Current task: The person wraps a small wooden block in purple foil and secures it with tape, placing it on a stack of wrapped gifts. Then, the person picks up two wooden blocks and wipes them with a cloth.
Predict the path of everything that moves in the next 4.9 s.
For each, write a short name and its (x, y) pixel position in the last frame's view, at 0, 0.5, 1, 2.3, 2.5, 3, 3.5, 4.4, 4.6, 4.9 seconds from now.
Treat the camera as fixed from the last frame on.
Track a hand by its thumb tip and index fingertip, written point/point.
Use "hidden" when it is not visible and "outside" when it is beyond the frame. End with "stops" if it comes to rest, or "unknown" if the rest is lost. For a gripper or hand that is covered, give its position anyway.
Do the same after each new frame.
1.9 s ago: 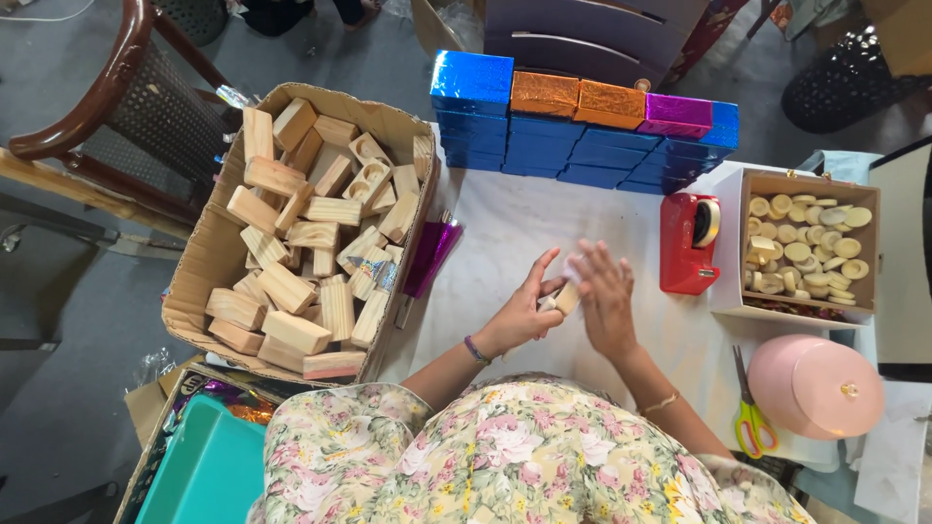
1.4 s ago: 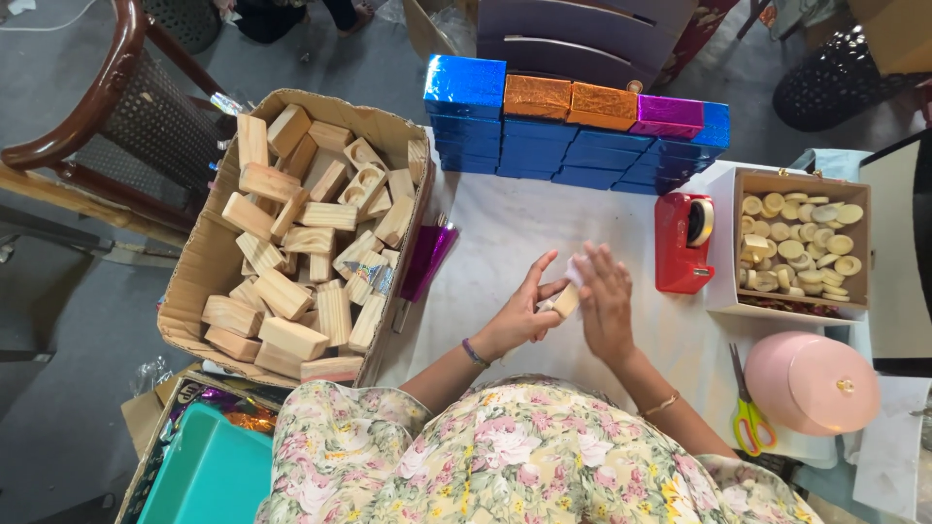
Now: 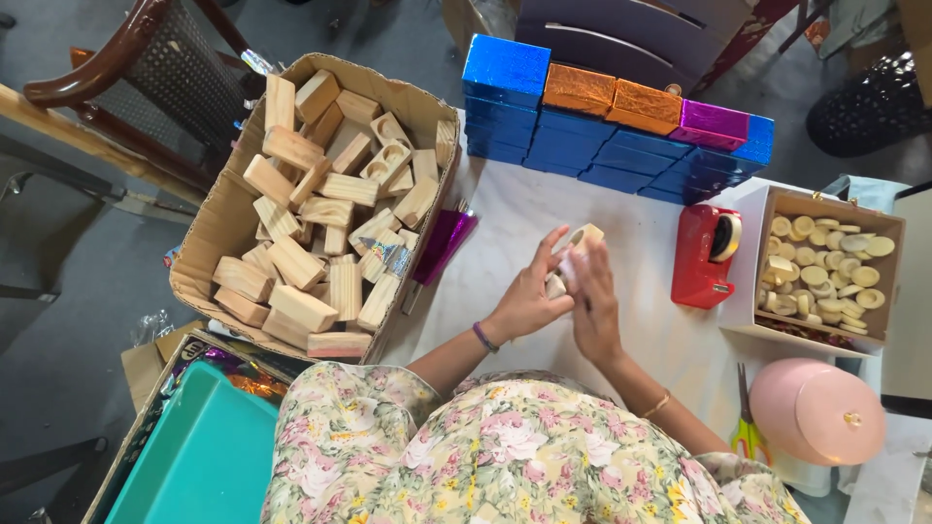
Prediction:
small wooden block: (574, 255) (591, 270) (575, 297) (576, 292) (571, 298) (575, 297) (577, 295) stops
pale pink cloth: (571, 271) (575, 293) (593, 283) (602, 279) (590, 287) (592, 288) (593, 284) (597, 279) (604, 276) (585, 283)
left hand: (570, 302)/(566, 228) (565, 308)/(570, 240) (571, 315)/(579, 245) (580, 311)/(584, 274) (579, 313)/(579, 291) (581, 312)/(582, 288) (584, 312)/(584, 292) (583, 310)/(584, 280) (585, 304)/(590, 269) (577, 299)/(583, 282)
right hand: (582, 279)/(583, 248) (588, 303)/(580, 271) (602, 295)/(587, 270) (583, 282)/(593, 256) (581, 287)/(586, 265) (585, 288)/(591, 266) (584, 282)/(589, 259) (586, 277)/(590, 256) (584, 275)/(596, 251) (568, 280)/(575, 261)

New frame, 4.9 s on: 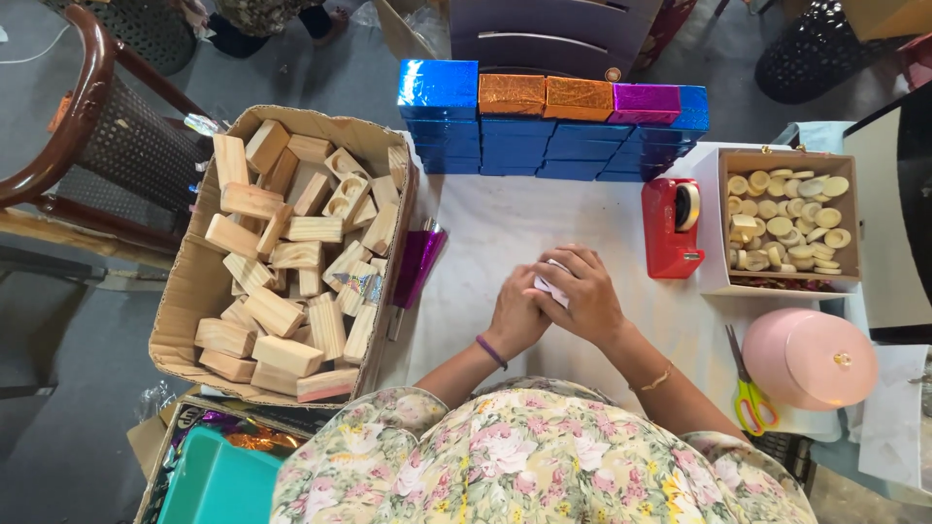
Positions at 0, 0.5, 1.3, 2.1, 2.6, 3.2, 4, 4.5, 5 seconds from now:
small wooden block: (551, 290) (546, 288) (565, 294) (563, 268) (553, 272) (542, 292) (544, 296) (542, 293) (547, 263)
pale pink cloth: (552, 285) (567, 273) (579, 269) (540, 292) (545, 294) (563, 280) (564, 276) (563, 272) (533, 285)
left hand: (552, 300)/(554, 282) (559, 296)/(558, 269) (568, 317)/(574, 291) (556, 310)/(563, 272) (551, 307)/(555, 272) (547, 310)/(555, 275) (548, 314)/(557, 276) (549, 310)/(555, 270) (545, 303)/(548, 264)
right hand: (535, 285)/(539, 266) (562, 274)/(559, 267) (588, 277)/(581, 265) (552, 311)/(544, 291) (558, 310)/(542, 284) (569, 298)/(555, 272) (569, 299)/(553, 278) (573, 298)/(553, 273) (554, 297)/(535, 278)

